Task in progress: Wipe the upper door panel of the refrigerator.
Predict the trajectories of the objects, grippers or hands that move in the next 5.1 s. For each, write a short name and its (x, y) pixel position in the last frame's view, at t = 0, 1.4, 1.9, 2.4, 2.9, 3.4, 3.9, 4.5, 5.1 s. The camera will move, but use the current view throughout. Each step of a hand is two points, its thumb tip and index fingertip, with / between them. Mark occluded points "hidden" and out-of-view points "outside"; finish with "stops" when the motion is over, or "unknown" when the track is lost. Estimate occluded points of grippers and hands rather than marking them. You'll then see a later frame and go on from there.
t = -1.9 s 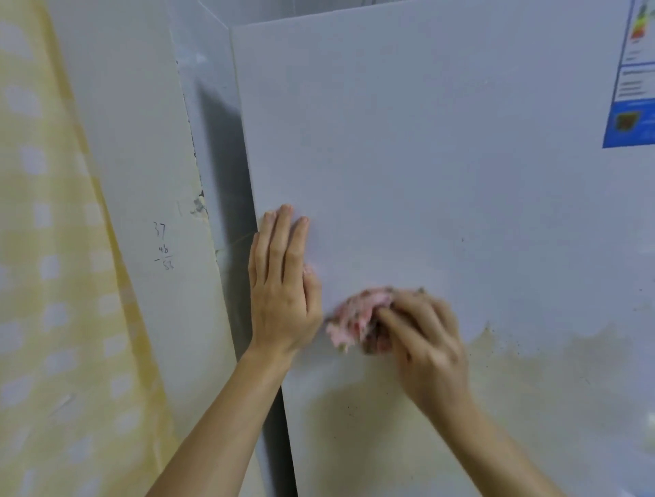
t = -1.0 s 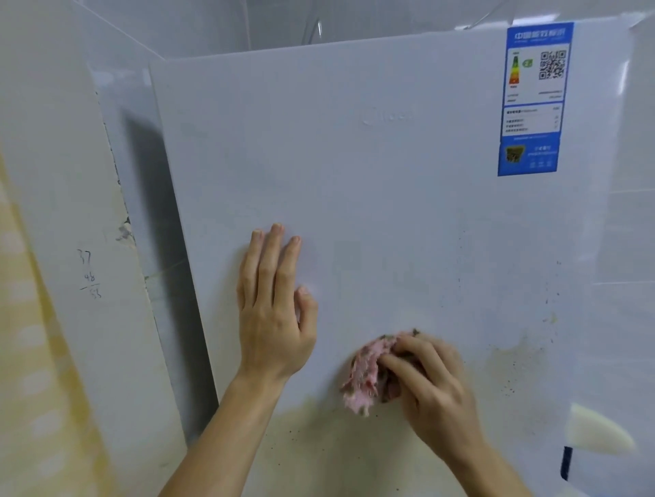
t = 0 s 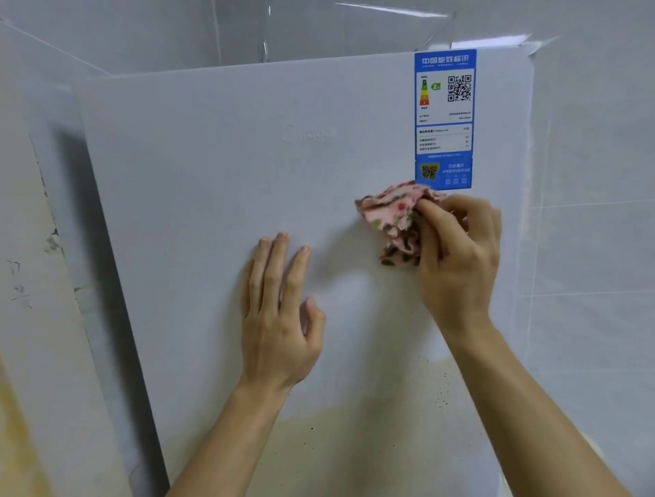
pink floral cloth: (399, 219) (462, 271) (397, 362) (334, 407) (264, 405) (248, 394) (273, 440) (249, 392) (273, 409)
left hand: (302, 293)/(295, 244) (357, 302)/(357, 253) (336, 319)/(343, 282) (304, 371)/(307, 342) (225, 372)/(221, 343) (238, 376)/(273, 378) (247, 379)/(286, 398) (213, 339)/(265, 337) (225, 367)/(229, 345)
right hand: (430, 215)/(422, 201) (495, 267)/(482, 259) (419, 362)/(412, 352) (325, 417)/(311, 430) (284, 387)/(280, 374) (250, 394)/(254, 356) (282, 412)/(290, 400) (272, 418)/(289, 443) (275, 371)/(326, 349)

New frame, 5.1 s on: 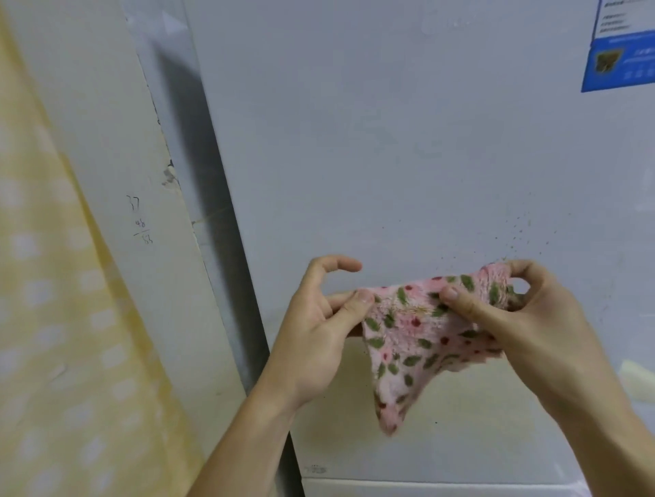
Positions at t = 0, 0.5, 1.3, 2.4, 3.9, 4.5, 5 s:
pink floral cloth: (428, 330) (398, 340) (327, 295) (271, 155) (380, 108) (402, 283) (471, 70)
left hand: (364, 292)/(365, 271) (362, 310)/(362, 288) (294, 272)/(292, 267) (190, 208)/(159, 166) (249, 219)/(234, 174) (283, 228)/(275, 184) (312, 227)/(299, 176)
right hand: (445, 291)/(472, 274) (426, 310)/(421, 305) (338, 316)/(339, 274) (236, 161)/(248, 107) (343, 103)/(361, 46) (373, 287)/(381, 243) (431, 66)/(466, 1)

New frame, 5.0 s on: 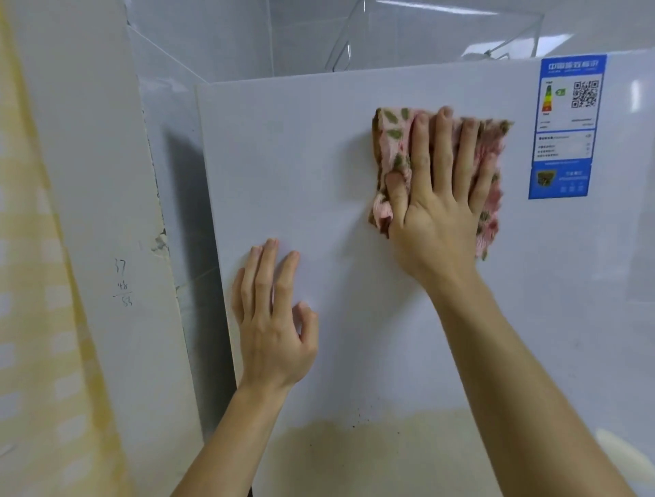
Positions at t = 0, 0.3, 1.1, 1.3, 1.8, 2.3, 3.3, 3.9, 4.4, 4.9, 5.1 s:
pink floral cloth: (438, 176) (437, 342) (508, 285) (519, 372) (574, 228) (580, 379) (593, 266) (417, 377) (399, 229) (353, 399) (327, 295)
left hand: (296, 298)/(287, 251) (320, 298)/(314, 251) (365, 307)/(340, 257) (373, 310)/(347, 259) (409, 307)/(410, 257) (426, 312)/(409, 262) (433, 313)/(414, 261) (331, 316)/(321, 273) (291, 319)/(282, 278) (272, 352)/(259, 311) (262, 355)/(255, 318)
right hand: (405, 171)/(433, 125) (406, 347)/(425, 303) (473, 284)/(499, 241) (483, 375)/(500, 333) (541, 228)/(567, 184) (543, 372)/(563, 331) (558, 255)/(578, 213) (388, 383)/(386, 337) (385, 227)/(398, 192) (336, 404)/(332, 364) (322, 291)/(307, 263)

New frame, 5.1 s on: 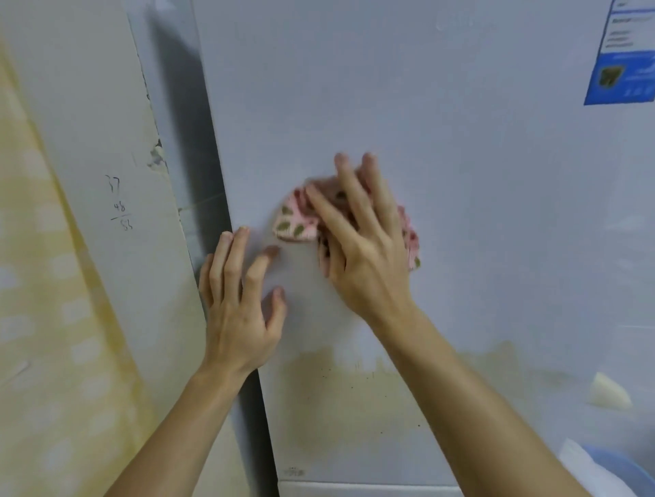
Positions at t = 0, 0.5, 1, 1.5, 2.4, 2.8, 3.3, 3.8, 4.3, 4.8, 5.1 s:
pink floral cloth: (343, 217) (294, 356) (254, 286) (293, 354) (387, 273) (365, 418) (419, 372) (478, 279) (495, 350) (492, 436) (579, 294)
left hand: (272, 282)/(264, 244) (214, 301)/(207, 248) (211, 301)/(193, 260) (229, 299)/(212, 261) (281, 303)/(266, 263) (297, 309)/(289, 271) (347, 313)/(320, 271) (368, 317)/(348, 273) (414, 327)/(405, 282) (423, 332)/(404, 282) (427, 332)/(420, 282)
right hand: (338, 214)/(322, 180) (302, 358)/(279, 340) (277, 281)/(275, 271) (322, 351)/(296, 335) (412, 268)/(404, 254) (388, 405)/(368, 402) (447, 379)/(419, 352) (516, 286)/(502, 264) (532, 343)/(512, 330) (517, 437)/(503, 426) (624, 303)/(603, 282)

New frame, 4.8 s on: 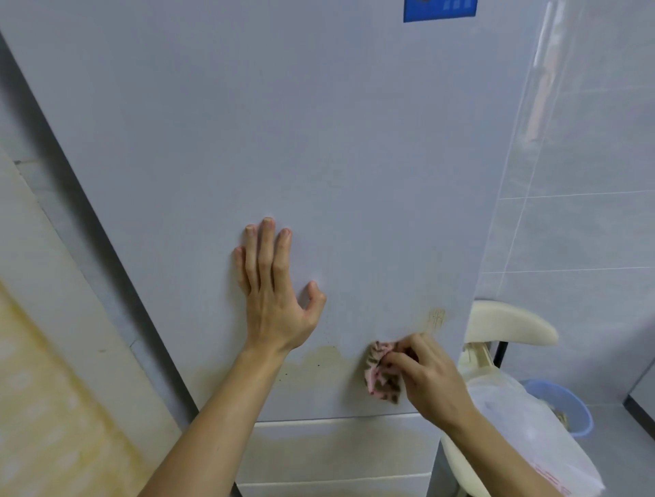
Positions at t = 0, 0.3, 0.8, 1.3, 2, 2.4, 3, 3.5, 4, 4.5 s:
pink floral cloth: (384, 370) (444, 232) (430, 318) (396, 380) (346, 348) (315, 335) (288, 313) (437, 244) (447, 282) (391, 354)
left hand: (306, 278)/(276, 230) (309, 278)/(289, 228) (309, 280)/(289, 227) (308, 279)/(288, 230) (269, 281)/(255, 239) (239, 295)/(234, 243) (214, 289)/(198, 241) (295, 273)/(280, 227) (311, 272)/(297, 228) (310, 273)/(295, 228)
right hand: (407, 369)/(392, 360) (482, 237)/(463, 218) (451, 308)/(438, 301) (420, 383)/(407, 373) (370, 336)/(354, 326) (347, 323)/(337, 326) (319, 302)/(310, 307) (472, 267)/(451, 233) (470, 292)/(456, 265) (415, 342)/(399, 334)

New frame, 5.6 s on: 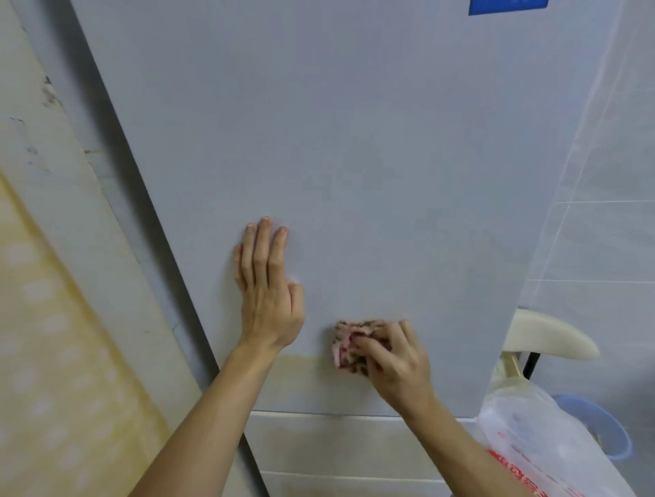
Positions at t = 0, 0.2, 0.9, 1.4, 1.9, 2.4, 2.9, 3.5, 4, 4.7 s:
pink floral cloth: (356, 345) (344, 308) (303, 258) (275, 352) (368, 318) (475, 216) (502, 246) (432, 334) (356, 336) (324, 317)
left hand: (282, 279)/(272, 227) (268, 278)/(248, 231) (216, 282)/(205, 232) (213, 280)/(200, 231) (266, 270)/(254, 223) (302, 271)/(302, 222) (329, 274)/(331, 223) (381, 305)/(387, 292) (350, 317)/(355, 327) (291, 264)/(340, 298)
right hand: (382, 333)/(366, 336) (367, 302)/(354, 296) (334, 257)/(320, 244) (295, 345)/(285, 342) (401, 314)/(380, 311) (506, 244)/(492, 207) (535, 261)/(514, 233) (443, 350)/(454, 309) (348, 359)/(354, 314) (320, 287)/(301, 281)

